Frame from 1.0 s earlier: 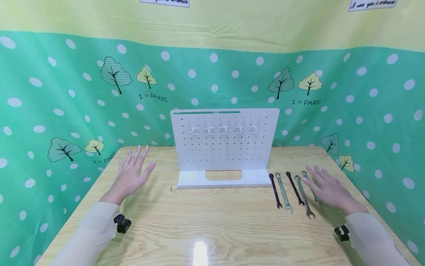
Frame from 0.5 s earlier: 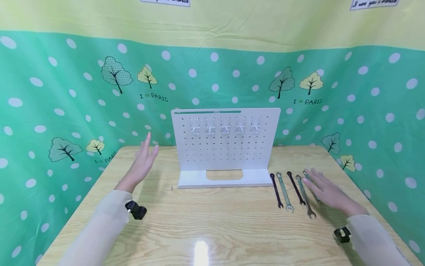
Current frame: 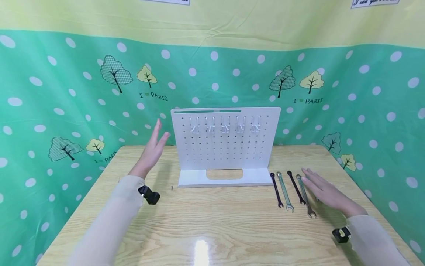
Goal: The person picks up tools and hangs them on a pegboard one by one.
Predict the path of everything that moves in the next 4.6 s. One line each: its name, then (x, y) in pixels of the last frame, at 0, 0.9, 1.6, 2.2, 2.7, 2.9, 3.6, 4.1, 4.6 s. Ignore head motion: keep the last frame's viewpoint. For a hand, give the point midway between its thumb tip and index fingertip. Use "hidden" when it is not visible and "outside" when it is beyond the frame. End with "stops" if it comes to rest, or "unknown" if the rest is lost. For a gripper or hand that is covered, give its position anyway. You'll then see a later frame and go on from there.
black combination wrench: (276, 190) (276, 190) (276, 190) (276, 190) (276, 189) (276, 189) (276, 188) (277, 188) (273, 178)
left hand: (159, 125) (170, 110) (173, 107) stops
right hand: (303, 174) (296, 182) (289, 188) (277, 189) (274, 190) (275, 191) (277, 191) (276, 191) (271, 178)

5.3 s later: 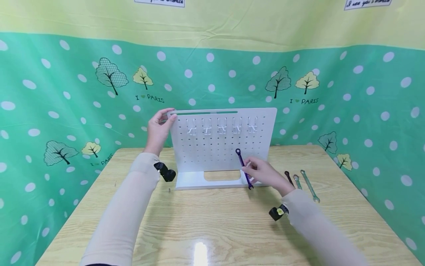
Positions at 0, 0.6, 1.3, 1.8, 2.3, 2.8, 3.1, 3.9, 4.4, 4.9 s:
black combination wrench: (244, 168) (211, 162) (194, 153) (194, 153) (193, 150) (191, 146) stops
right hand: (241, 170) (206, 163) (189, 153) (189, 153) (188, 151) (187, 150) (189, 151) (214, 159) (241, 166) (265, 173)

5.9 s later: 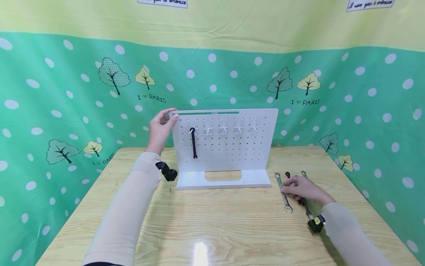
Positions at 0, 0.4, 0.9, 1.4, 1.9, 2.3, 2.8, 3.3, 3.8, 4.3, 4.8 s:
silver combination wrench: (283, 192) (283, 192) (283, 191) (285, 190) (286, 187) (284, 184) (275, 178) (252, 174) (227, 167) (216, 158) (213, 156)
right hand: (281, 188) (280, 192) (281, 192) (282, 190) (282, 186) (281, 182) (271, 177) (249, 173) (223, 166) (213, 156) (208, 153)

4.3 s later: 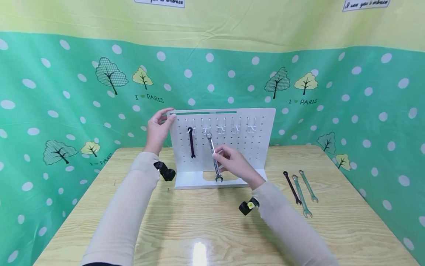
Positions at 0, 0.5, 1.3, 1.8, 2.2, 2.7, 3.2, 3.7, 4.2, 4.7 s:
silver combination wrench: (214, 157) (210, 155) (207, 152) (207, 149) (207, 146) stops
right hand: (210, 155) (206, 153) (204, 152) (204, 149) (206, 150) (209, 153) (225, 158) (247, 165) (272, 173) (286, 178)

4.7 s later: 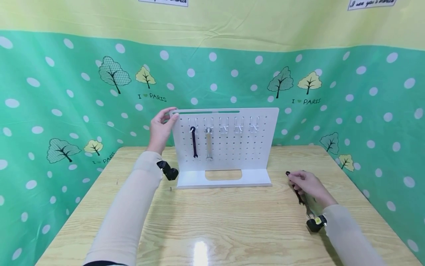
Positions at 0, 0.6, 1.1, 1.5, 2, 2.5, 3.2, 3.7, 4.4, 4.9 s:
black combination wrench: (294, 188) (295, 188) (293, 187) (292, 187) (293, 187) (293, 186) (288, 172) (278, 166) (248, 157) (236, 149)
right hand: (288, 178) (291, 186) (292, 189) (295, 190) (292, 190) (292, 188) (286, 174) (276, 168) (246, 159) (233, 151)

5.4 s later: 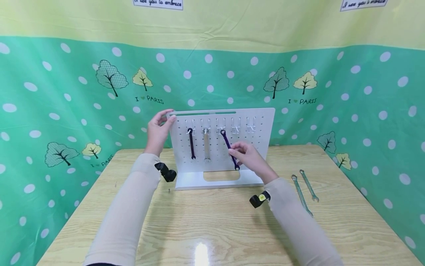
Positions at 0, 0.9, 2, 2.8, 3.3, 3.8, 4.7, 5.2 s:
black combination wrench: (230, 149) (223, 145) stops
right hand: (227, 151) (221, 147) (231, 154) (262, 169) (290, 179) (298, 188) (299, 196) (297, 195)

